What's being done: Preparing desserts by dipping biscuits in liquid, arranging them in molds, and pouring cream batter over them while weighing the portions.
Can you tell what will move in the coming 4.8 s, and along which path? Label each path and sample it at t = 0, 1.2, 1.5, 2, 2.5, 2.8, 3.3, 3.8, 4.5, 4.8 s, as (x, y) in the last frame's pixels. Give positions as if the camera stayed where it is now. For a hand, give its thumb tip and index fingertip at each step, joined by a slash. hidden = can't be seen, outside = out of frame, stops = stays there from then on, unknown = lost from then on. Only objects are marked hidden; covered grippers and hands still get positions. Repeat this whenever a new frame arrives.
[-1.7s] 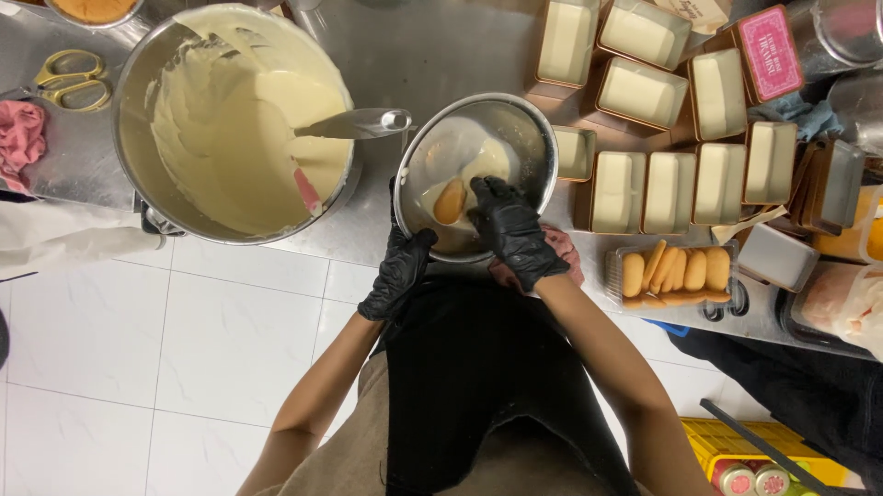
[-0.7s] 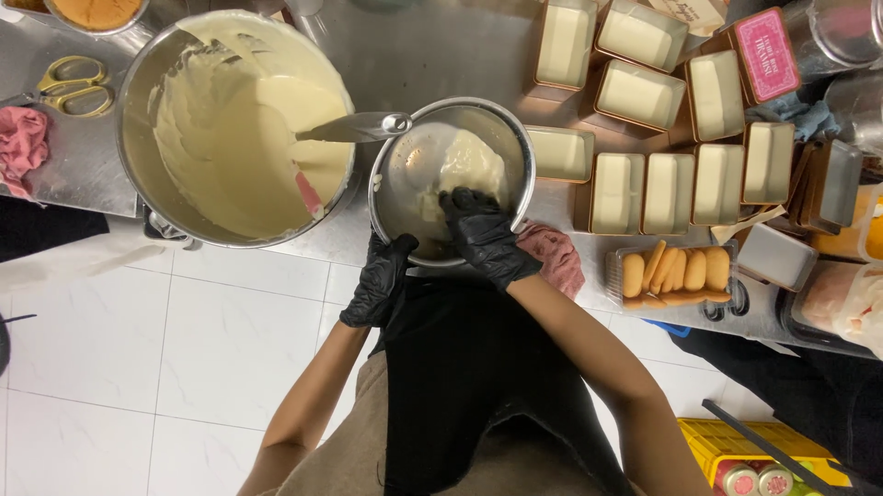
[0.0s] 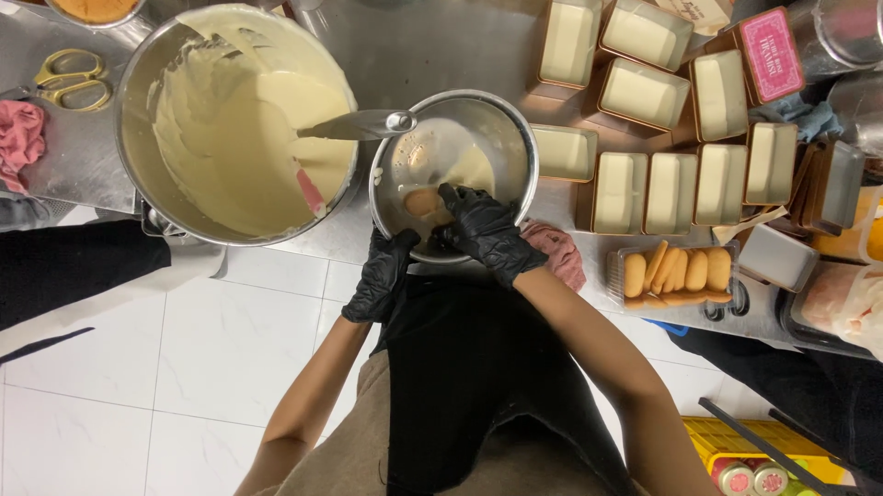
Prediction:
small steel bowl: (454, 175) (444, 179) (435, 182) (431, 182) (434, 181) (436, 181) (437, 180) (440, 179) (434, 187) (438, 198)
ladyfinger biscuit: (446, 214) (458, 197) (474, 198) (478, 197) (455, 204) (448, 208) hidden hidden (458, 179) (463, 195)
left hand: (411, 235)/(400, 213) (402, 241)/(391, 218) (390, 242)/(383, 227) (388, 240)/(382, 226) (391, 239)/(385, 224) (393, 240)/(388, 225) (398, 240)/(390, 220) (396, 239)/(389, 222) (396, 248)/(391, 230) (396, 258)/(395, 241)
right hand: (442, 233)/(442, 187) (467, 202)/(472, 183) (493, 202)/(491, 170) (492, 195)/(499, 169) (468, 201)/(469, 181) (456, 207)/(445, 183) (424, 210)/(424, 199) (470, 177)/(459, 164) (470, 200)/(470, 163) (484, 209)/(483, 180)

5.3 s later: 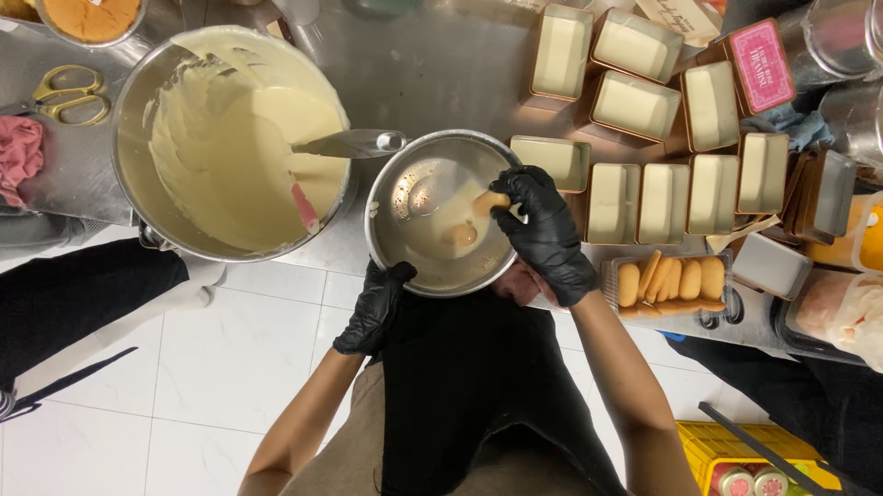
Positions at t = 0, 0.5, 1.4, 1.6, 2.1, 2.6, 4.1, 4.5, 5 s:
small steel bowl: (446, 212) (440, 205) (425, 216) (424, 217) (426, 213) (434, 206) stops
ladyfinger biscuit: (491, 203) (496, 199) (519, 166) (518, 166) (515, 161) stops
ladyfinger biscuit: (461, 234) (461, 234) (461, 234) (461, 234) (461, 234) (442, 214) (481, 196) (488, 192) (501, 174)
left hand: (406, 269)/(396, 248) (405, 266)/(394, 243) (390, 281)/(392, 273) (391, 281)/(393, 273) (393, 278)/(393, 271) (402, 271)/(399, 260) stops
right hand: (496, 213)/(496, 186) (499, 206)/(509, 182) (531, 155)/(526, 146) (530, 152)/(525, 142) (527, 154)/(529, 148) (441, 223)/(442, 197) (476, 216)/(481, 176) (481, 210)/(492, 174) (519, 184)/(522, 159)

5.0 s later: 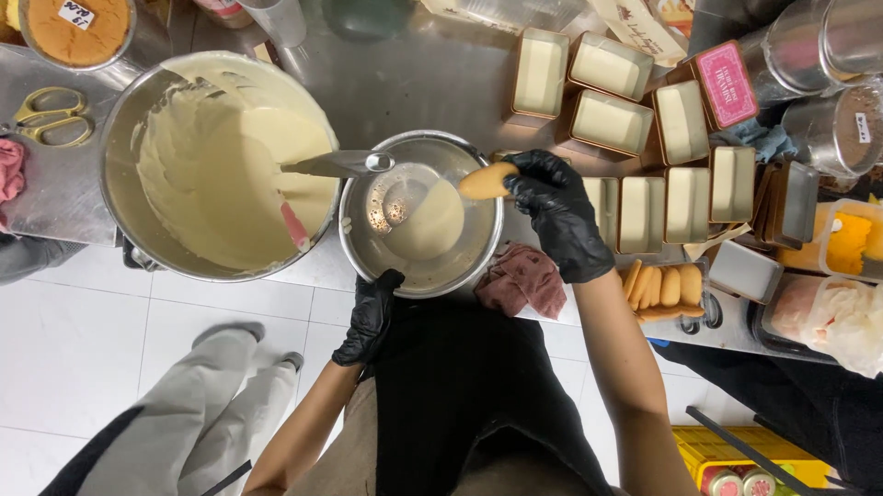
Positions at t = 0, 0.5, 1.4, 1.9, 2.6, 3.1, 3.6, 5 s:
ladyfinger biscuit: (488, 180) (507, 190) (520, 176) stops
ladyfinger biscuit: hidden hidden hidden hidden hidden (642, 271) hidden (425, 215)
ladyfinger biscuit: hidden hidden hidden hidden hidden (653, 266) (385, 238) (385, 238)
right hand: (506, 189)/(508, 166) (535, 188)/(535, 167) (531, 174)/(532, 156) (532, 187)/(522, 168) (630, 285)/(666, 269) (630, 281)/(648, 247) (470, 224)/(462, 189) (444, 220)/(431, 197)

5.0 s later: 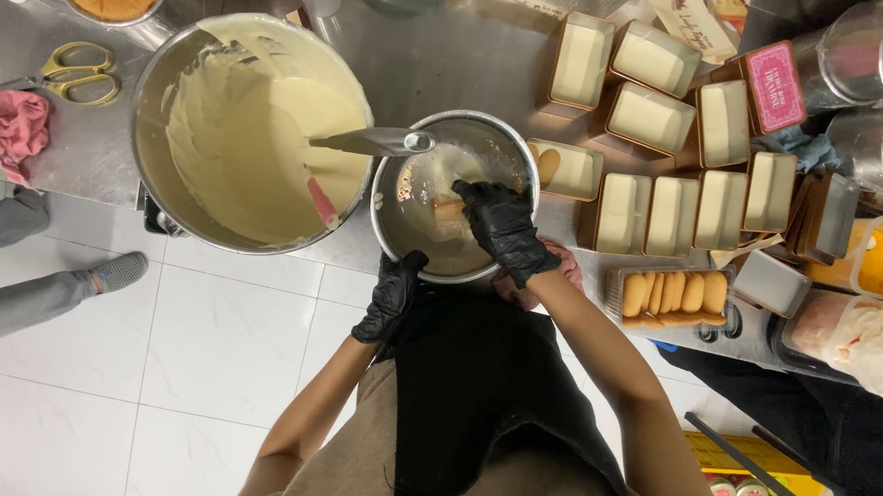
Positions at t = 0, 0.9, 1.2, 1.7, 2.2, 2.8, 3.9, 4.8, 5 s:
ladyfinger biscuit: (450, 204) (428, 218) (449, 196) (459, 204) (474, 192) (494, 175) (521, 200) (530, 202) (559, 192)
right hand: (468, 210)/(457, 185) (437, 222)/(431, 192) (461, 204)/(444, 178) (476, 197)/(460, 179) (442, 231)/(439, 223) (498, 181)/(489, 152) (520, 208)/(536, 176) (559, 207)/(559, 177) (591, 193)/(599, 169)

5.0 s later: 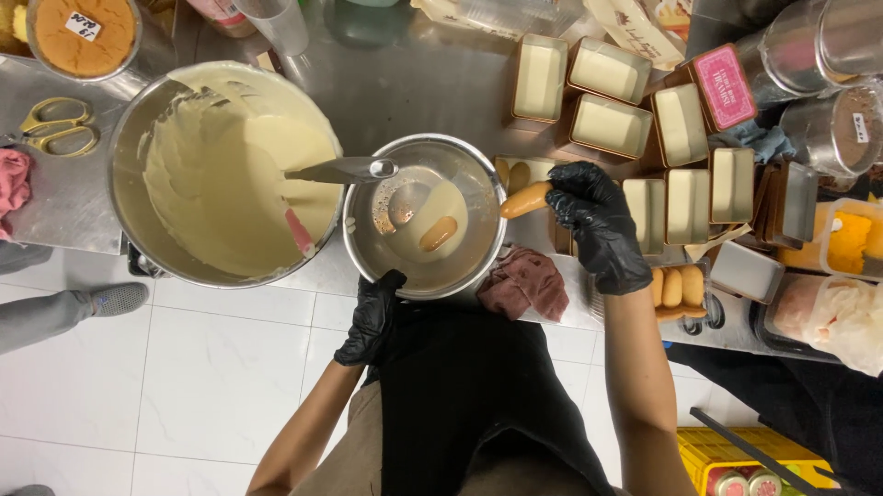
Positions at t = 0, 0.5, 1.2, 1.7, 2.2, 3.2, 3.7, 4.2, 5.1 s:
ladyfinger biscuit: (526, 200) (550, 182) (536, 182) stops
ladyfinger biscuit: (437, 233) (437, 233) (437, 233) (437, 233) (425, 241) (434, 276) (464, 191) (467, 206) (463, 215)
right hand: (558, 198)/(563, 175) (563, 178)/(573, 164) (542, 175)/(549, 164) (545, 179)/(549, 180) (441, 246)/(427, 220) (446, 285)/(422, 269) (473, 198)/(467, 185) (480, 214)/(488, 197) (469, 227)/(466, 177)

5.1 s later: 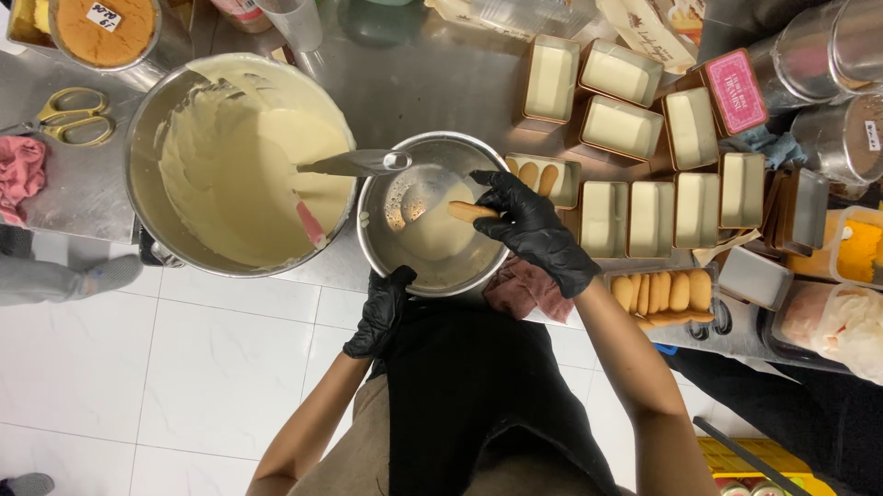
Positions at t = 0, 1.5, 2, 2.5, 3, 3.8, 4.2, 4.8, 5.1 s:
ladyfinger biscuit: (473, 212) (562, 184) (560, 186) hidden hidden (568, 183) stops
right hand: (477, 225)/(476, 176) (570, 182)/(570, 163) (566, 185)/(559, 173) (556, 186)/(551, 169) (563, 181)/(554, 167) (663, 280)/(673, 263) (624, 299)/(664, 270) (635, 293)/(659, 270) (649, 290)/(672, 271)

